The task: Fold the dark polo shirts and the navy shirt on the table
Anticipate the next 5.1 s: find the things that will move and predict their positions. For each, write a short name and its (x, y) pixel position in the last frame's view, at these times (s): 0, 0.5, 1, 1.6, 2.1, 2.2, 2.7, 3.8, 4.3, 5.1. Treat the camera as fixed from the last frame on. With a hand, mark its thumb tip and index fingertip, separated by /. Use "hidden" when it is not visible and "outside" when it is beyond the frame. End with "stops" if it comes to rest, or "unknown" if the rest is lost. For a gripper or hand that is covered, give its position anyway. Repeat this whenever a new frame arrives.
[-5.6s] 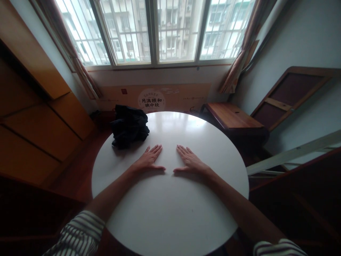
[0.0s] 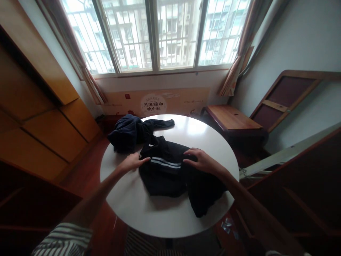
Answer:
black polo shirt with white-striped sleeve: (178, 173) (179, 167) (176, 140) (177, 143) (180, 152) (179, 152) (178, 157) (177, 166) (175, 163) (176, 163)
left hand: (148, 159)/(141, 159) (142, 140)/(146, 133) (162, 125)/(161, 123) (172, 142)/(171, 142) (154, 181)/(158, 167) (151, 178)/(156, 170) (128, 186)/(134, 190) (145, 150)/(141, 154) (143, 121)/(142, 121) unknown
right hand: (185, 163)/(182, 155) (184, 149)/(185, 152) (207, 122)/(209, 124) (175, 176)/(174, 181) (209, 188)/(206, 173) (209, 186)/(205, 175) (227, 190)/(218, 189) (210, 159)/(212, 161) (146, 191)/(141, 173) (146, 227)/(132, 197)

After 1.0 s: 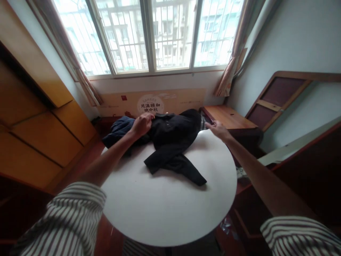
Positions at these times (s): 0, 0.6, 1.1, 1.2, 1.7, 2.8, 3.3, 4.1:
black polo shirt with white-striped sleeve: (173, 142) (174, 145) (177, 155) (177, 155) (175, 160) (175, 169) (173, 166) (173, 166)
left hand: (158, 128)/(157, 125) (169, 145)/(168, 144) (151, 185)/(155, 170) (148, 182)/(153, 173) (124, 192)/(130, 197) (142, 153)/(138, 157) (140, 123)/(138, 123) unknown
right hand: (204, 123)/(206, 126) (172, 180)/(172, 185) (207, 191)/(204, 175) (207, 189)/(203, 178) (225, 194)/(216, 192) (208, 161)/(210, 163) (143, 196)/(138, 177) (143, 236)/(128, 204)

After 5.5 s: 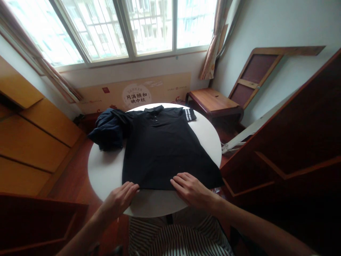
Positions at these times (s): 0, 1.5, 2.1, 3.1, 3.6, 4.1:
black polo shirt with white-striped sleeve: (164, 148) (165, 156) (165, 156) (164, 157) (165, 154) (166, 153)
left hand: (135, 192)/(140, 190) (165, 154)/(167, 148) (179, 149)/(181, 143) stops
right hand: (176, 192)/(169, 184) (192, 128)/(192, 130) (196, 132)/(199, 138) (184, 129)/(187, 123) (191, 114)/(194, 115) unknown

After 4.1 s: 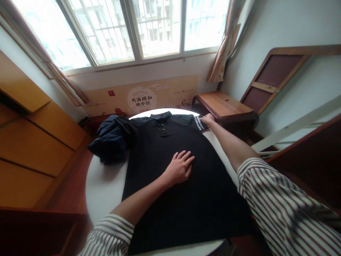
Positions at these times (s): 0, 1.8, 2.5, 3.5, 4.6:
black polo shirt with white-striped sleeve: (176, 171) (174, 171) (174, 170) (174, 164) (174, 171)
left hand: (192, 167)/(195, 158) (193, 167)/(196, 158) (193, 168)/(196, 158) (230, 234)/(222, 227) (142, 248)/(151, 242)

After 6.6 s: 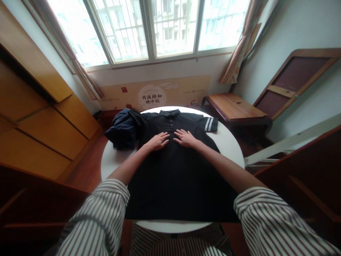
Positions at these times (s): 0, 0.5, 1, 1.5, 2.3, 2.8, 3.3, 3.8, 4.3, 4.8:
left hand: (168, 141)/(170, 136) (163, 145)/(163, 137) (154, 163)/(155, 150) (155, 163)/(155, 151) (155, 163)/(155, 151) (155, 163)/(155, 151) (138, 113)/(131, 116) (146, 116)/(148, 111) (160, 131)/(158, 130) (162, 135)/(163, 130)
right hand: (173, 141)/(172, 135) (186, 159)/(183, 147) (205, 138)/(205, 137) unknown

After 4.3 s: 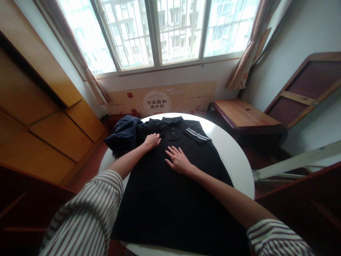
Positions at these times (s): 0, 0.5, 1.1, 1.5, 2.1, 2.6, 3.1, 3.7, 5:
black polo shirt with white-striped sleeve: (176, 174) (176, 173) (176, 173) (176, 173) (175, 174) (174, 174) (174, 175) (174, 175) (164, 174)
left hand: (161, 139)/(159, 138) (162, 144)/(164, 138) (131, 231)/(139, 199) (108, 230)/(122, 228) (108, 226)/(118, 226) (102, 228)/(111, 225) (120, 206)/(119, 211) (185, 224)/(184, 217) (183, 218)/(191, 209)
right hand: (165, 160)/(165, 151) (164, 163)/(164, 152) (213, 255)/(199, 209) (267, 250)/(236, 232) (272, 255)/(247, 241) (284, 255)/(260, 244) (254, 232)/(249, 221) (222, 170)/(227, 166) unknown

